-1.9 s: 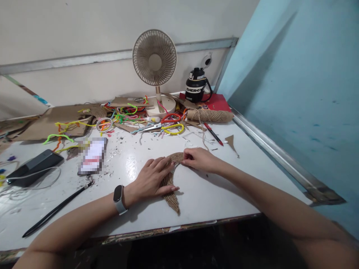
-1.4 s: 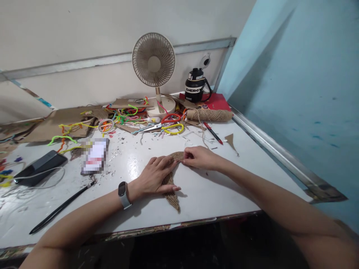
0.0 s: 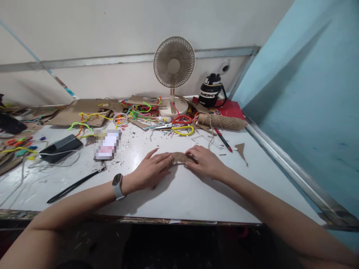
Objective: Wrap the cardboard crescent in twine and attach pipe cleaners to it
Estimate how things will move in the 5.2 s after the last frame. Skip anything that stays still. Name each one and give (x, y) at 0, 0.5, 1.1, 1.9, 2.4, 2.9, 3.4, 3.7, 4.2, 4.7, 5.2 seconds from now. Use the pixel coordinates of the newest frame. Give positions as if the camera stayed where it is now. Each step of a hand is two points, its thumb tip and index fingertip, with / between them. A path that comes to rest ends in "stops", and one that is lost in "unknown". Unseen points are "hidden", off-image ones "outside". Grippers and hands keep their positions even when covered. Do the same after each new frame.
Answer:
twine-wrapped cardboard crescent: (176, 158) (173, 157) (177, 157) (174, 159) (168, 175) (165, 170) (160, 161) (161, 156) (159, 152) (157, 142) (152, 135)
scissors with red and yellow handles: (171, 126) (171, 126) (171, 126) (171, 126) (171, 126) (171, 126) (171, 126) (170, 125) (180, 118) (181, 125) (182, 133)
loose length of jute twine: (211, 140) (211, 140) (211, 140) (211, 140) (211, 140) (211, 140) (194, 142) (188, 136) (186, 135) hidden hidden
left hand: (169, 172)/(176, 155) (172, 195)/(174, 162) (175, 190)/(178, 161) (169, 173)/(167, 145) (185, 165)/(190, 153) (180, 159)/(184, 150) (174, 147)/(177, 139) (170, 140)/(172, 135) (166, 135)/(170, 132) (158, 127)/(160, 126) (153, 123)/(155, 121)
right hand: (185, 162)/(186, 157) (184, 160)/(186, 157) (185, 158)/(187, 156) (187, 166)/(184, 152) (187, 164)/(180, 144) (192, 153)/(187, 145) (190, 134)/(187, 133) (182, 130)/(177, 123) (182, 124)/(189, 118) unknown

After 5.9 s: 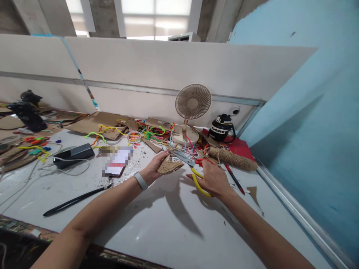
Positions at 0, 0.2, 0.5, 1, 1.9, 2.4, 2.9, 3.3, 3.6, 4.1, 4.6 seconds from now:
twine-wrapped cardboard crescent: (168, 166) (169, 167) (170, 169) (171, 169) (166, 187) stops
scissors with red and yellow handles: (191, 162) (191, 163) (191, 165) (191, 168) (205, 170) (202, 176) (199, 166) stops
loose length of jute twine: hidden hidden hidden hidden (186, 159) (182, 157) (197, 167) (213, 201) (228, 210) (226, 221) (192, 208)
left hand: (172, 153)/(172, 153) (174, 154)/(173, 155) (176, 155)/(174, 155) (176, 155)/(176, 156) (185, 170)/(183, 152) (173, 151)/(174, 151) (184, 164)/(187, 163) (208, 233)/(222, 234) (210, 266)/(221, 268) (199, 256)/(209, 256) (175, 205)/(173, 201)
right hand: (191, 172)/(200, 166) (190, 173)/(201, 167) (190, 174)/(201, 169) (189, 175)/(200, 174) (202, 175)/(213, 186) (202, 183)/(212, 191) (208, 172)/(208, 167) (213, 157)/(208, 157) (231, 155)/(234, 156) (198, 171)/(194, 168) (174, 201)/(173, 200)

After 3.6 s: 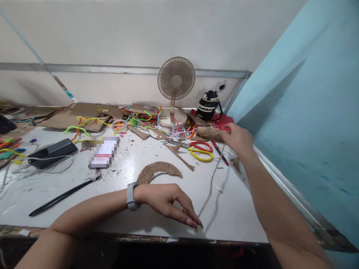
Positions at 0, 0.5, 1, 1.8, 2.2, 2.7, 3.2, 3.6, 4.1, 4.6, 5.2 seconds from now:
loose length of jute twine: (212, 180) (210, 190) (178, 184) (183, 175) (186, 172) (202, 168) (202, 170) (203, 169) (203, 169) (205, 171) (207, 173)
left hand: (193, 230)/(204, 228) (185, 223)/(195, 221) (162, 184)/(161, 180) (156, 191)/(153, 166) (149, 182)/(156, 162) (154, 182)/(163, 166) (155, 181)/(164, 167) (154, 178)/(160, 171) (157, 176)/(159, 173) (157, 176)/(159, 172) (158, 176)/(159, 169)
right hand: (217, 131)/(219, 131) (185, 150)/(182, 148) (160, 181)/(162, 180) (168, 163)/(172, 168) (170, 161)/(174, 164) (167, 172)/(168, 173) (164, 173)/(164, 174) (164, 173)/(164, 174) (164, 174)/(163, 175) (164, 173)/(164, 173) (163, 172)/(165, 172)

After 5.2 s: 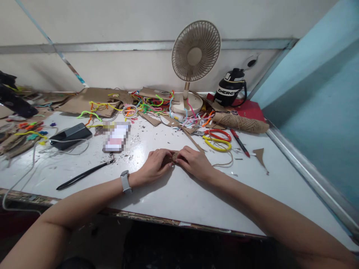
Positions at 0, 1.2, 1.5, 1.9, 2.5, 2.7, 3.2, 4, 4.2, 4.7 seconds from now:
loose length of jute twine: (226, 164) (229, 161) (231, 161) (235, 160) (233, 159) (232, 160) (232, 159) (232, 156) (231, 157) (228, 160)
left hand: (171, 164)/(172, 157) (171, 163)/(176, 161) (172, 162)/(175, 160) (176, 166)/(176, 162) (177, 165)/(179, 158) (178, 165)/(180, 160) (179, 169)/(179, 160) (177, 156)/(180, 147) (176, 155)/(181, 148) (175, 154)/(178, 150)
right hand: (177, 160)/(178, 160) (182, 162)/(184, 161) (182, 162)/(183, 161) (185, 163)/(183, 160) (185, 161)/(181, 158) (184, 161)/(182, 158) (184, 161)/(185, 161) (185, 153)/(184, 152) stops

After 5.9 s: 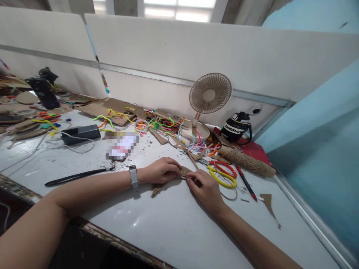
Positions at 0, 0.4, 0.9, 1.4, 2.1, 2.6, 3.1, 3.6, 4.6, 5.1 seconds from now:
loose length of jute twine: (232, 197) (232, 197) (231, 197) (232, 197) (232, 197) (232, 197) (232, 198) (232, 198) (238, 197) (240, 198)

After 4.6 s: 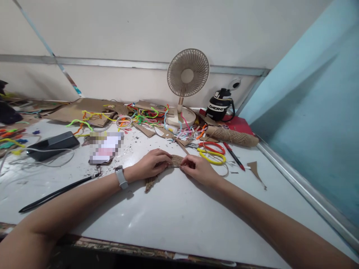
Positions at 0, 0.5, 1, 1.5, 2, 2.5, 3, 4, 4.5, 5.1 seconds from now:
twine-wrapped cardboard crescent: (173, 161) (175, 161) (175, 161) (175, 161) (171, 160) (168, 161) (166, 161) (173, 153) (172, 154) (173, 150)
left hand: (168, 165)/(173, 165) (168, 165)/(173, 165) (167, 165)/(173, 165) (168, 165)/(174, 161) (171, 172)/(176, 156) (168, 169)/(175, 153) (170, 166)/(173, 148) (172, 162)/(173, 150) stops
right hand: (183, 168)/(183, 168) (182, 167)/(182, 167) (182, 167)/(182, 165) (183, 166)/(183, 165) (183, 163)/(181, 156) (178, 169)/(174, 156) (179, 168)/(176, 148) (183, 157)/(187, 138) (182, 158)/(184, 142) (185, 154)/(190, 138)

